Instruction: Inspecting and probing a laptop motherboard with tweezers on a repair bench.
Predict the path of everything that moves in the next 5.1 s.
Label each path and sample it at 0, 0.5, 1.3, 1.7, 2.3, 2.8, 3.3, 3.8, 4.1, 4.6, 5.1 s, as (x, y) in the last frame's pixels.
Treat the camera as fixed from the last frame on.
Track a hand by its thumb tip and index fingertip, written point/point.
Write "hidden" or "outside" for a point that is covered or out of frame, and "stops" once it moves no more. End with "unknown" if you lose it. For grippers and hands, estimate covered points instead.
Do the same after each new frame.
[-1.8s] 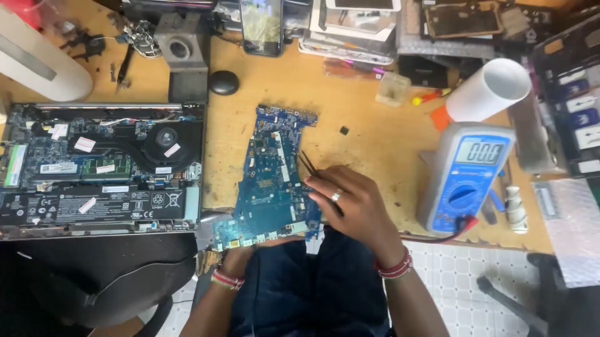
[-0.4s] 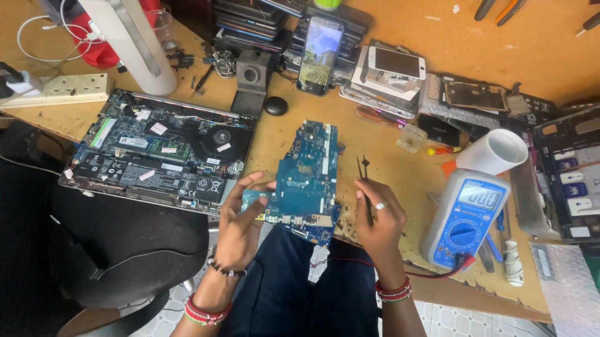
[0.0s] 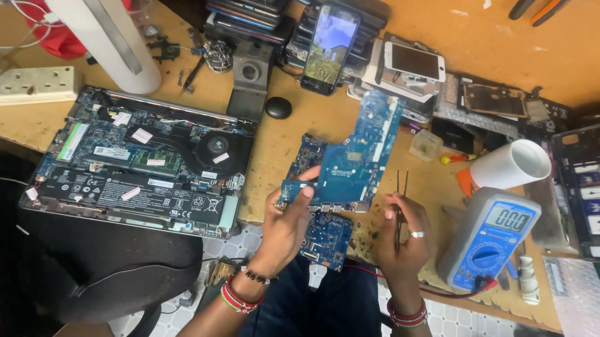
teal L-shaped laptop motherboard: (352, 166) (365, 174) (359, 185) (361, 197) (363, 202) (363, 202) (363, 202) (364, 203) (364, 204) (367, 206) (368, 209)
black tweezers: (400, 208) (418, 196) (405, 209) (422, 217) (428, 216) (427, 214) (427, 213) (428, 213) (426, 213) (435, 213) (432, 220)
left hand: (313, 196)/(319, 180) (319, 185)/(331, 185) (313, 187)/(327, 180) (318, 190)/(328, 191) (321, 192)/(330, 195) (322, 192)/(331, 196) (321, 193)/(331, 196) (322, 194)/(330, 196) (322, 195)/(330, 197) (326, 196)/(333, 197) (328, 198)/(334, 200)
right hand: (390, 213)/(395, 197) (405, 206)/(412, 194) (395, 219)/(404, 210) (410, 227)/(422, 220) (416, 227)/(427, 220) (418, 225)/(426, 216) (419, 226)/(425, 217) (420, 226)/(425, 216) (417, 224)/(422, 216) (427, 226)/(434, 217) (429, 233)/(440, 230)

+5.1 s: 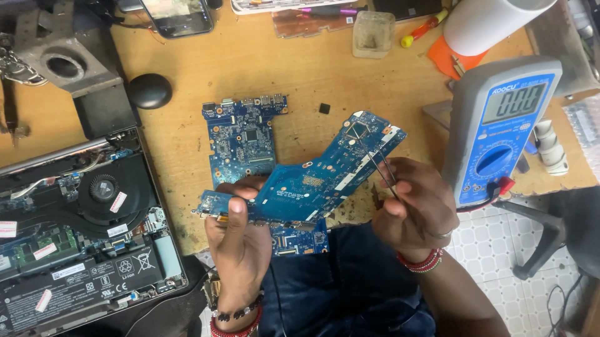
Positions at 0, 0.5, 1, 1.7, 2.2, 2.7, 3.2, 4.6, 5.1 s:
left hand: (241, 202)/(252, 199) (239, 203)/(251, 199) (240, 201)/(251, 198) (239, 200)/(250, 197) (240, 200)/(251, 197) (234, 199)/(247, 195) (234, 198)/(247, 194) (235, 199)/(248, 193) (254, 207)/(263, 179)
right hand: (388, 200)/(402, 188) (391, 194)/(395, 189) (393, 189)/(396, 188) (395, 189)/(399, 191) (394, 193)/(403, 197) (398, 195)/(404, 196) (397, 195)/(405, 193) (389, 195)/(401, 190) (386, 191)/(400, 179)

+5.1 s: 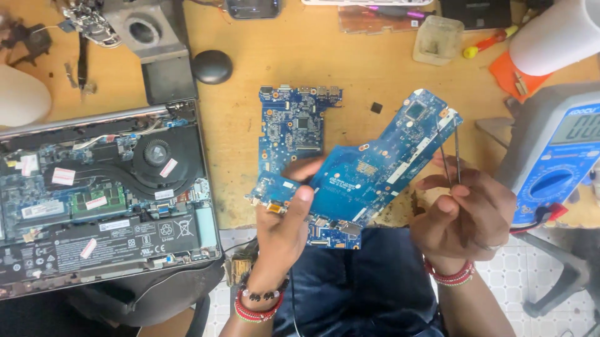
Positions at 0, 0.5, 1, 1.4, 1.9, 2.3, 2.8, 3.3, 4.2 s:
black tweezers: (455, 182) (453, 174) (423, 177) (420, 174) (421, 175) (421, 174) (423, 174) (426, 175) (427, 181)
right hand: (446, 195)/(462, 186) (442, 202)/(456, 179) (414, 194)/(424, 184) (409, 191)/(415, 181) (411, 192)/(415, 181) (413, 192)/(415, 179) (412, 191)/(416, 180) (419, 193)/(420, 180) (420, 201)/(422, 189)

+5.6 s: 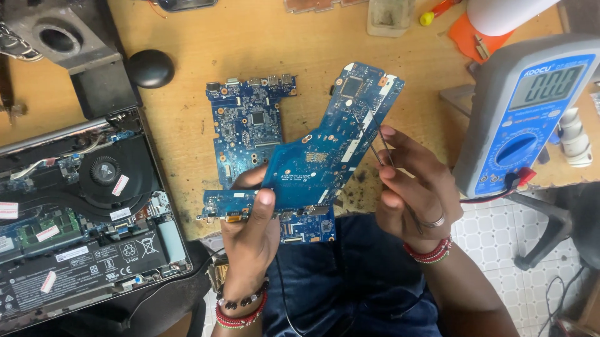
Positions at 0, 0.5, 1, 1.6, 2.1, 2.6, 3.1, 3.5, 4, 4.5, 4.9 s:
black tweezers: (387, 166) (390, 164) (390, 161) (392, 160) (391, 159) (390, 158) (396, 161) (402, 166) (397, 162) stops
left hand: (269, 197)/(270, 170) (269, 198)/(270, 171) (270, 196)/(272, 172) (271, 196)/(272, 170) (270, 197)/(272, 170) (270, 195)/(273, 166) (275, 194)/(279, 169) (278, 200)/(286, 174) (278, 199)/(286, 173) stops
right hand: (385, 191)/(387, 177) (386, 187)/(388, 176) (383, 180)/(388, 169) (388, 181)/(392, 170) (387, 181)/(389, 168) (386, 181)/(390, 165) (390, 184)/(393, 168) (400, 196)/(408, 172) (398, 191)/(404, 167) stops

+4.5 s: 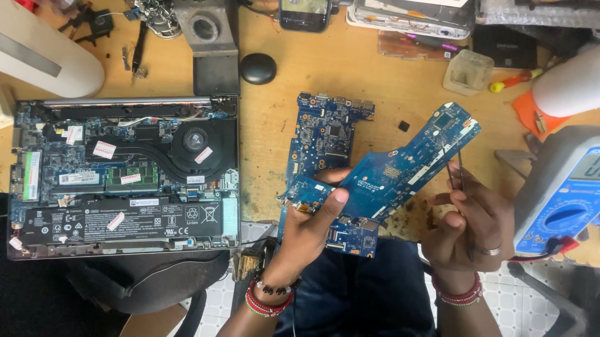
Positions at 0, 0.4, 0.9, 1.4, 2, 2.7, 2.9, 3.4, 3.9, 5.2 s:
right hand: (454, 212)/(460, 196) (453, 210)/(460, 196) (452, 210)/(458, 194) (452, 209)/(455, 195) (449, 209)/(455, 195) (449, 206)/(454, 192) (448, 205)/(453, 194) stops

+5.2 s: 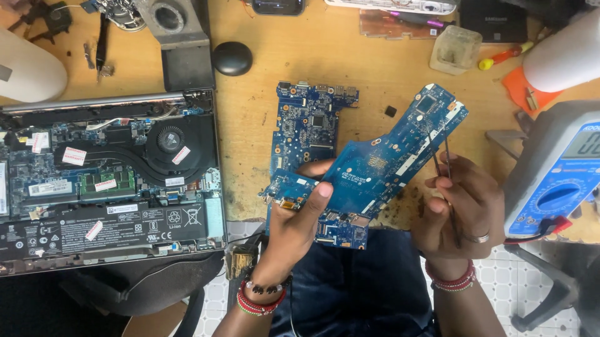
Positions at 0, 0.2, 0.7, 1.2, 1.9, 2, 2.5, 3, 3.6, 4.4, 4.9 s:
black tweezers: (445, 181) (445, 182) (442, 186) (443, 183) (440, 184) (444, 185) (461, 191) (472, 189) (468, 190) (472, 197) (465, 202)
right hand: (437, 193)/(442, 182) (430, 184)/(444, 185) (430, 182)/(448, 192) (431, 188)/(445, 189) (427, 184)/(441, 187) (432, 187)/(446, 188) (440, 193)/(459, 198) (459, 185)/(475, 185) (457, 186)/(471, 185) (462, 190)/(476, 191) (467, 200)/(462, 199)

